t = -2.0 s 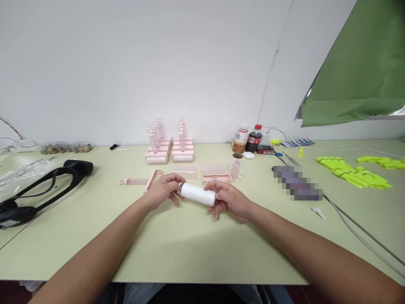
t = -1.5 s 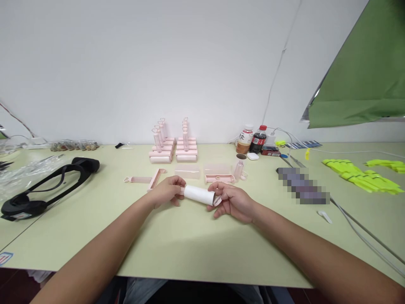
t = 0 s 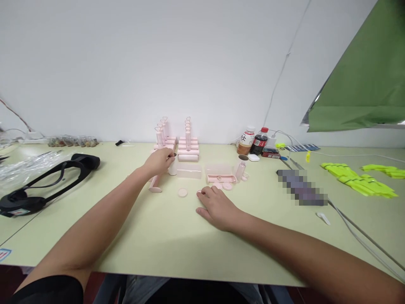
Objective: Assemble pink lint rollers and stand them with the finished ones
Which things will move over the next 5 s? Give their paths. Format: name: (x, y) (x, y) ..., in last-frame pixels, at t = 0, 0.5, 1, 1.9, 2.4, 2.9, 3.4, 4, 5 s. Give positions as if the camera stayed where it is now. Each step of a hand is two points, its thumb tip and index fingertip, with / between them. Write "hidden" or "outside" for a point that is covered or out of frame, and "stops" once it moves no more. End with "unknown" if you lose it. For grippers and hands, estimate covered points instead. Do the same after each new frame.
pink roller frame: (154, 183) (155, 181) (186, 206) (192, 218) (196, 203) (188, 177) stops
round pink end cap: (182, 193) (182, 193) (182, 193) (182, 193) (182, 193) (182, 193) (183, 188) (186, 183) (182, 183)
round pink end cap: hidden hidden hidden (191, 188) (191, 188) (191, 188) (192, 187) (195, 184) (196, 182)
left hand: (185, 157)/(185, 159) (158, 183)/(159, 182) (192, 207)/(199, 198) (198, 211)/(195, 207) (199, 206)/(198, 198) (183, 180)/(185, 177) (188, 186)/(187, 187) (188, 190)/(190, 190) (191, 183)/(189, 182)
right hand: (209, 208)/(208, 198) (194, 202)/(196, 194) (203, 197)/(203, 210) (199, 216)/(209, 232) (207, 204)/(215, 213) (207, 203)/(203, 197) (200, 209)/(204, 204) (200, 208)/(204, 200) (202, 203)/(199, 187)

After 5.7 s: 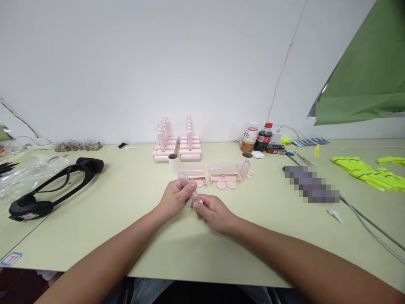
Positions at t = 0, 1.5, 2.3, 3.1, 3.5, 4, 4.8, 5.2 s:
translucent roller handle: (187, 184) (158, 167) (174, 170) stops
pink hanging loop plug: (199, 201) (192, 221) (197, 208) (198, 206) (192, 207) (169, 178) (171, 173) (171, 173)
left hand: (207, 180)/(202, 195) (171, 159)/(175, 171) (191, 174)/(184, 177) (191, 171)/(186, 175) (209, 200)/(208, 204) (180, 174)/(176, 178) (181, 147)/(179, 147) (201, 130)/(199, 126)
right hand: (204, 201)/(209, 210) (203, 230)/(215, 236) (205, 212)/(220, 217) (206, 209)/(221, 214) (206, 209)/(214, 216) (208, 210)/(207, 216) (211, 207)/(212, 209) (211, 210)/(209, 211)

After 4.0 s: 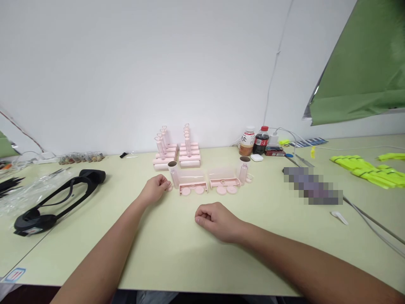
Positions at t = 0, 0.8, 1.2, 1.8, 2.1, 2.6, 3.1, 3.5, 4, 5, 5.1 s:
pink roller frame: (190, 158) (190, 158) (189, 156) (208, 150) (207, 182) (168, 172) (182, 182) (208, 180) hidden hidden hidden
translucent roller handle: (188, 145) (188, 145) (188, 144) (185, 137) (182, 175) (146, 174) (160, 179) (184, 189) hidden hidden hidden
pink hanging loop plug: hidden hidden hidden (169, 128) (156, 166) (127, 176) (139, 176) (161, 190) hidden hidden hidden
translucent roller cover: hidden hidden (190, 161) (223, 155) (227, 188) (222, 180) (222, 195) (227, 195) (236, 195) stops
white lint roll: hidden hidden hidden (215, 155) (219, 187) (178, 172) (192, 182) (219, 183) (208, 199) (199, 214) (200, 212)
left hand: (181, 182)/(177, 186) (180, 156)/(178, 156) (199, 137)/(197, 134) (179, 123)/(177, 132) (199, 180)/(199, 176) (179, 167)/(181, 173) (193, 174)/(193, 182) (221, 195)/(218, 203) (204, 198)/(212, 187) (205, 217)/(193, 219) (206, 218)/(193, 220)
right hand: (209, 218)/(209, 224) (212, 215)/(213, 216) (212, 218)/(211, 218) (231, 178)/(232, 169) (229, 197)/(221, 179) (236, 191)/(232, 174) (233, 195)/(229, 184) (220, 194)/(221, 188) (215, 210)/(215, 195) (210, 226)/(211, 210) (211, 225)/(212, 210)

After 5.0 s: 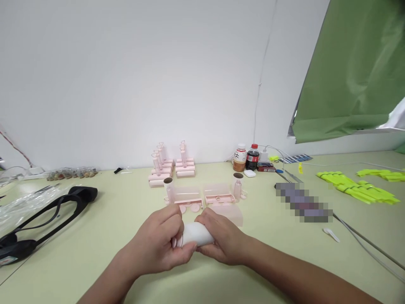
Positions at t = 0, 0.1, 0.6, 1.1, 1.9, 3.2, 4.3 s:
white lint roll: (196, 235) (197, 233) (198, 237) (208, 211) (210, 205) (205, 213) (202, 202)
round pink end cap: hidden hidden hidden (201, 206) (201, 203) (188, 208) (182, 200)
left hand: (201, 238)/(189, 240) (203, 239)/(190, 242) (195, 238)/(187, 249) (213, 242)/(206, 243) (208, 249)/(208, 251) (205, 216)/(200, 203) (203, 199)/(190, 196)
right hand: (207, 249)/(208, 230) (208, 247)/(209, 230) (210, 252)/(209, 231) (213, 226)/(214, 206) (222, 213)/(217, 200) (215, 223)/(211, 204) (224, 204)/(217, 200)

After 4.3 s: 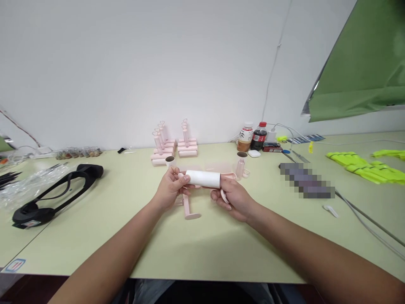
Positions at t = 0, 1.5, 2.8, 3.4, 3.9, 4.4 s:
pink roller frame: (187, 206) (187, 206) (209, 206) (204, 236) (230, 207) (232, 202)
translucent roller handle: hidden (170, 202) hidden (193, 204) (202, 220) (208, 212)
white lint roll: (203, 179) (258, 184) (248, 181) stops
round pink end cap: (183, 177) hidden hidden hidden hidden (222, 210)
round pink end cap: (224, 196) hidden hidden hidden hidden (236, 208)
left hand: (204, 176)/(191, 174) (258, 239)/(257, 221) (213, 205)/(216, 201) (209, 213)/(203, 209) (220, 227)/(222, 226) (225, 216)/(229, 215)
right hand: (225, 181)/(218, 178) (278, 187)/(271, 180) (220, 200)/(218, 220) (219, 231)/(225, 234) (250, 206)/(248, 201) (234, 259)/(231, 219)

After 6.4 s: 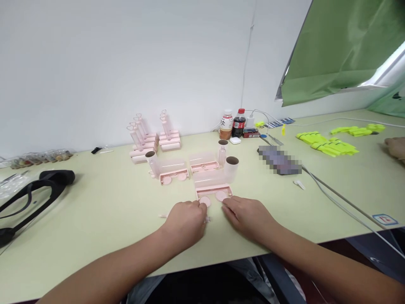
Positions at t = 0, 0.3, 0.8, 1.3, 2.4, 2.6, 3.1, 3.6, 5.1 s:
pink roller frame: (213, 191) (213, 191) (212, 190) (211, 184) (207, 183) stops
translucent roller handle: (207, 220) (208, 214) (209, 208) (208, 203) (173, 191) (175, 193) (193, 199) (248, 177) (240, 162)
pink hanging loop plug: (163, 216) (167, 212) (169, 203) (171, 201) (192, 203) (196, 208) (209, 187) (278, 160) (249, 158)
round pink end cap: (204, 202) (205, 202) (206, 195) (208, 188) (201, 190) stops
round pink end cap: (221, 196) (221, 192) (219, 192) (219, 187) (216, 184) stops
left hand: (212, 217)/(214, 213) (214, 214)/(214, 213) (213, 205)/(215, 205) (213, 201)/(216, 201) (194, 183)/(193, 190) (195, 184)/(198, 200) (210, 202)/(200, 211) (260, 201)/(248, 180) (223, 157)/(224, 146)
right hand: (237, 204)/(239, 209) (236, 206)/(234, 204) (236, 208)/(233, 202) (234, 198)/(234, 196) (191, 211)/(207, 209) (196, 218)/(212, 214) (205, 198)/(204, 193) (263, 160)/(269, 166) (255, 162)/(259, 162)

